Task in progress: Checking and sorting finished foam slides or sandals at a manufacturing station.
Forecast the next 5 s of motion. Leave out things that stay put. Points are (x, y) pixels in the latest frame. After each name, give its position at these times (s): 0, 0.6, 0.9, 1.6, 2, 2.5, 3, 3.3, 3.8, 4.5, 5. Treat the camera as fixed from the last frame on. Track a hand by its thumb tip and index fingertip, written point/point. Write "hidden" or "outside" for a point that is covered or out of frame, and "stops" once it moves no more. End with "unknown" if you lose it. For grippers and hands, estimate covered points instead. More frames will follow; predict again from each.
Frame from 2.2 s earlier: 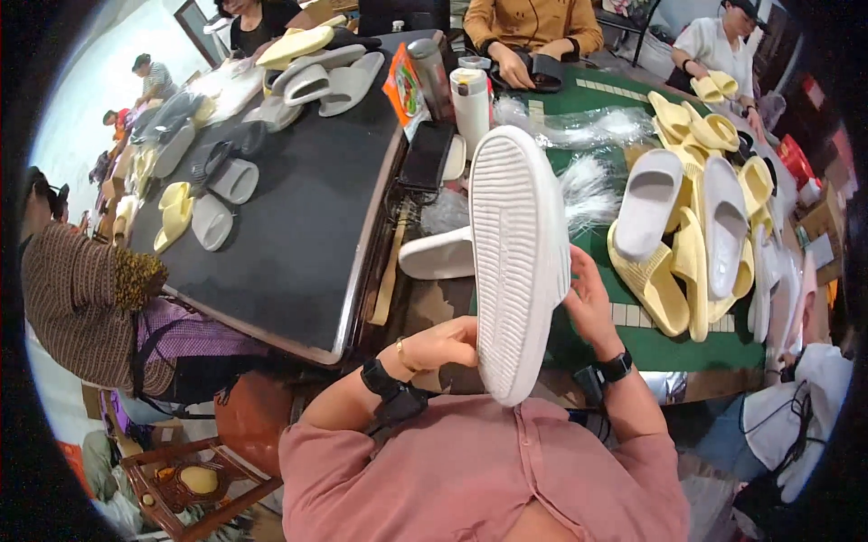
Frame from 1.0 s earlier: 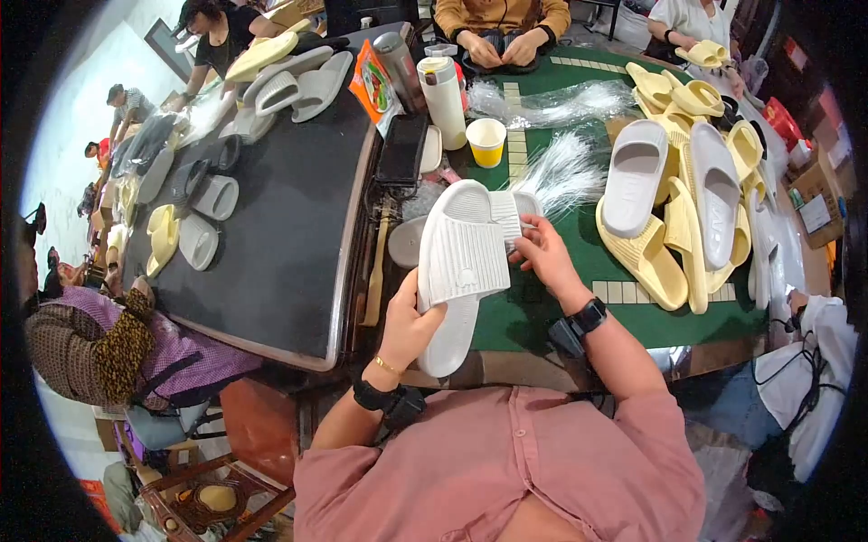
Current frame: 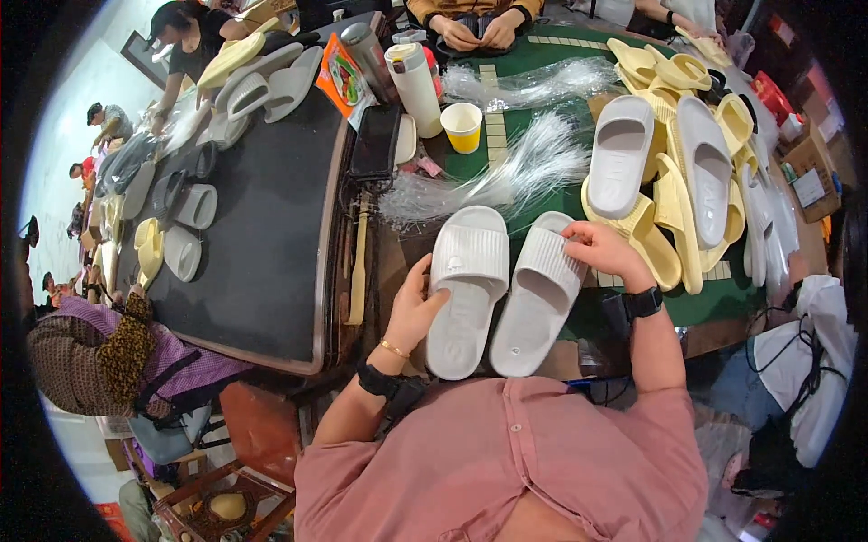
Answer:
left hand: (448, 292)/(432, 258) (450, 301)/(445, 251) (470, 302)/(477, 251) (471, 288)/(466, 232) (462, 253)/(458, 222) (449, 240)/(449, 234) (452, 232)/(451, 230) (456, 235)/(457, 231) (464, 246)/(462, 232) (464, 243)/(466, 235) (460, 246)/(460, 239)
right hand: (565, 248)/(561, 241) (552, 232)/(557, 220) (510, 254)/(518, 230) (493, 246)/(494, 229) (474, 249)/(468, 235) (473, 244)/(471, 235) (462, 252)/(465, 240) (468, 255)/(472, 246) (479, 239)/(480, 235) (478, 243)/(478, 240) (473, 251)/(474, 242)

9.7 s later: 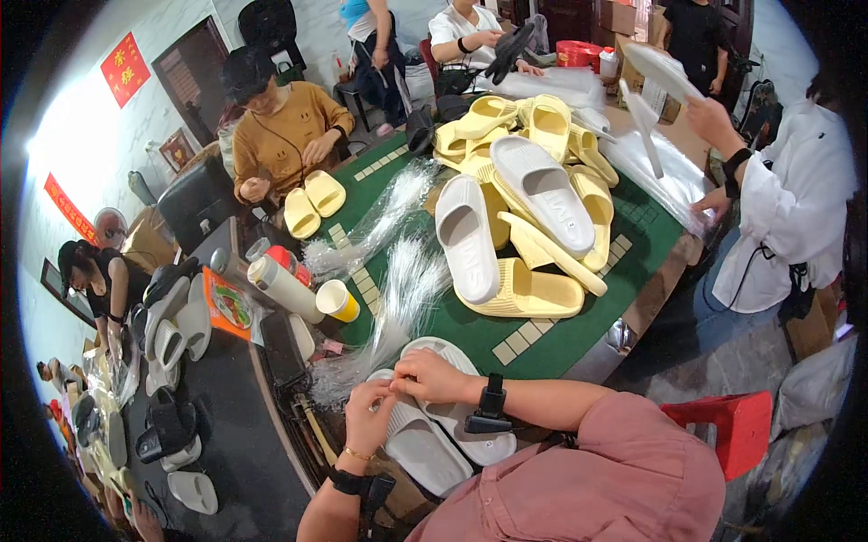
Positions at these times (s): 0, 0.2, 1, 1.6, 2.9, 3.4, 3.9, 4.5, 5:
right hand: (395, 387)/(404, 384) (396, 394)/(404, 389) (396, 394)/(404, 389) (397, 394)/(403, 389) (402, 392)/(406, 389) (409, 382)/(413, 379) stops

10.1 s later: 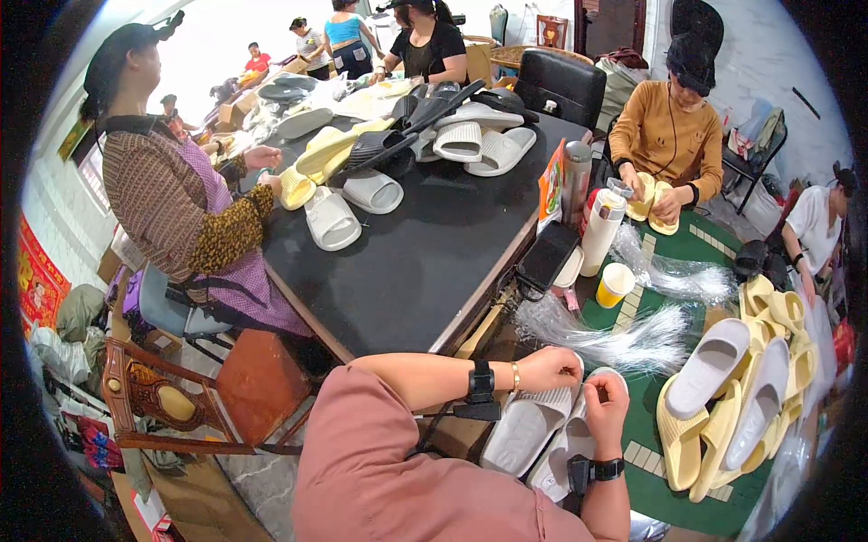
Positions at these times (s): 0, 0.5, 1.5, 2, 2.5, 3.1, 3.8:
left hand: (573, 383)/(573, 378) (573, 384)/(572, 380) (573, 383)/(572, 379) (574, 384)/(573, 379) (562, 383)/(566, 378) (557, 376)/(559, 372) (562, 306)/(561, 308)
right hand: (590, 387)/(593, 387) (589, 387)/(592, 387) (592, 388)/(594, 386) (590, 384)/(592, 385) (580, 388)/(587, 386) (577, 384)/(583, 382) (577, 417)/(578, 416)

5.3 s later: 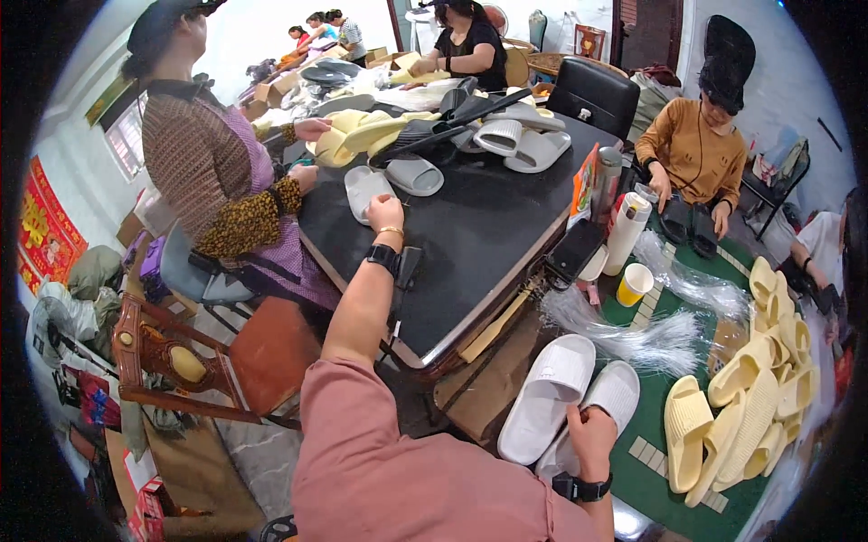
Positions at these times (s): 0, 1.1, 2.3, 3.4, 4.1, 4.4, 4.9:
light grey foam slide: (548, 397) (549, 396) (753, 377) (743, 365) stops
light grey foam slide: (593, 420) (593, 418) (766, 443) (758, 437) stops
off-white foam slide: (368, 194) (451, 282) (484, 305) (592, 438) (585, 437) stops
off-white foam slide: (412, 173) (454, 232) (472, 251) (573, 385) (548, 407) (543, 416) (543, 416)
left hand: (388, 200)/(384, 196) (522, 329)/(510, 322) (475, 269)/(486, 230) (555, 374)/(573, 341) (532, 390)/(538, 366) (541, 390)/(543, 363) (608, 384)/(608, 376)
right hand: (571, 407)/(581, 422) (568, 408)/(582, 423) (741, 431)/(738, 437) (670, 445)/(662, 430) (628, 420)/(640, 402) (631, 410)/(637, 392) (620, 387)/(619, 382)

